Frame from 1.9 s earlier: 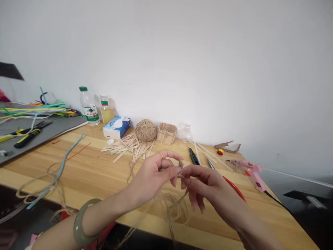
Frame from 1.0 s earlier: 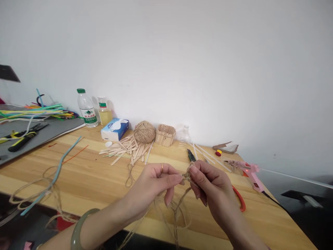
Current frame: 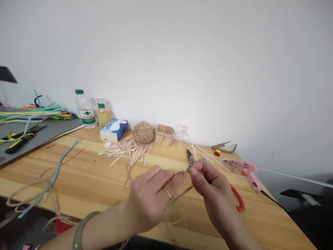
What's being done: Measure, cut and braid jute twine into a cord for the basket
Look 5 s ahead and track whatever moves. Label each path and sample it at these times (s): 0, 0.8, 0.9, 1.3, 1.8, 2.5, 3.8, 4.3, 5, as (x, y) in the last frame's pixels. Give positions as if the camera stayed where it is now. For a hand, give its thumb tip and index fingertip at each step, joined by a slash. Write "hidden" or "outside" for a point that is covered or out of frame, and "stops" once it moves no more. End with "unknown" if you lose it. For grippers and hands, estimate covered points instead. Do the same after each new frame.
braided jute twine strands: (188, 170) (181, 171) (177, 175) (177, 180) (180, 178) (178, 175) (152, 136) (166, 138) (188, 142)
left hand: (177, 182)/(184, 178) (179, 166)/(182, 166) (182, 163)/(181, 171) (185, 169)/(179, 177) (178, 185)/(179, 186) (179, 174)/(177, 180) (147, 138)/(142, 132) unknown
right hand: (189, 168)/(193, 179) (176, 169)/(184, 190) (175, 171)/(181, 191) (174, 181)/(173, 199) (177, 180)/(183, 199) (177, 178)/(184, 192) (242, 173)/(247, 175) unknown

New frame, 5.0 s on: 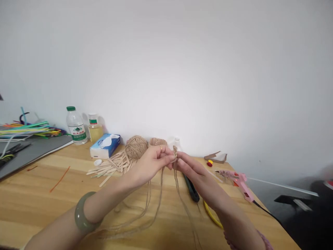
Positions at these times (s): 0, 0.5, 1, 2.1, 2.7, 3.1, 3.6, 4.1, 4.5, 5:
braided jute twine strands: (175, 158) (173, 144) (172, 145) (170, 147) stops
left hand: (177, 155)/(174, 162) (173, 146)/(173, 152) (171, 146)/(172, 148) (171, 145)/(169, 148) (168, 143)/(167, 148) (169, 147)/(169, 146) (169, 147)/(169, 150) (169, 150)/(164, 153) (169, 145)/(165, 149) (169, 147)/(169, 149)
right hand: (178, 159)/(170, 157) (173, 140)/(169, 146) (173, 141)/(168, 145) (172, 148)/(172, 154) (171, 146)/(174, 152) (172, 145)/(173, 151) (171, 146)/(172, 152) (171, 145)/(172, 152) (170, 145)/(172, 153) (170, 145)/(170, 151)

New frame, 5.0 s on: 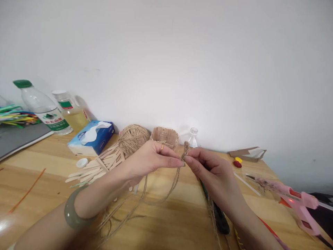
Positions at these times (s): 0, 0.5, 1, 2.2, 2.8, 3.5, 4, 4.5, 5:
braided jute twine strands: (184, 157) (182, 158) (180, 161) (178, 158) (178, 157) (182, 155) (190, 164) (190, 161) (189, 161)
left hand: (186, 164)/(184, 166) (184, 159)/(180, 164) (184, 154)/(183, 164) (178, 161)/(177, 166) (175, 147)/(174, 154) (184, 155)/(178, 161) (188, 166)/(182, 170) (185, 165)/(182, 169) (183, 152)/(183, 164)
right hand: (186, 156)/(185, 165) (175, 164)/(174, 155) (177, 167)/(172, 162) (178, 159)/(178, 169) (178, 164)/(175, 178) (182, 163)/(175, 158) (191, 156)/(198, 179) (192, 153)/(203, 178) (189, 160)/(194, 172)

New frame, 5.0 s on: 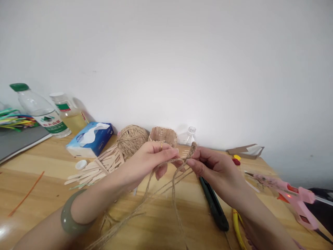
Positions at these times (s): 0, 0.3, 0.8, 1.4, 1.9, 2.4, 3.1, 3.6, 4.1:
braided jute twine strands: (186, 159) (185, 161) (183, 162) (180, 165) (178, 163) (182, 165) (182, 163) (176, 158) (137, 127)
left hand: (180, 150)/(181, 163) (184, 164)/(182, 168) (182, 168)/(178, 163) (179, 170)/(180, 167) (181, 154)/(176, 156) (183, 158)/(179, 161) (185, 165)/(182, 164) (176, 158)/(170, 168) (139, 124)/(133, 131)
right hand: (186, 158)/(191, 170) (185, 161)/(190, 173) (184, 159)/(193, 174) (174, 174)/(178, 178) (176, 176)/(185, 186) (177, 169)/(176, 177) (179, 169)/(183, 180) (184, 163)/(187, 175) (249, 148)/(241, 164)

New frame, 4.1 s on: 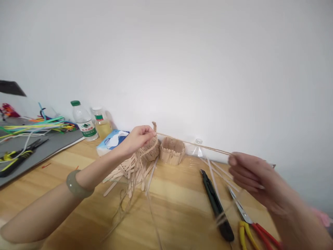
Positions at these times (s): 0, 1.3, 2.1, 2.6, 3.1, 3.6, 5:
braided jute twine strands: (156, 135) outside outside outside outside outside (178, 200)
left hand: (156, 133)/(152, 138) outside outside outside outside outside (185, 205)/(179, 215)

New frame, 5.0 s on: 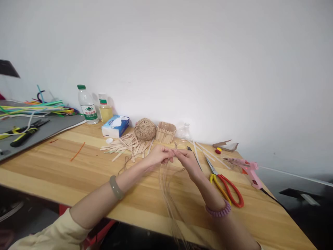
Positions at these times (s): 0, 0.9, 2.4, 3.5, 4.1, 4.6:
right hand: (174, 149)/(174, 161) (182, 148)/(175, 152) (180, 152)/(180, 157) (180, 152)/(180, 156) (174, 156)/(174, 156) (174, 157)/(176, 163)

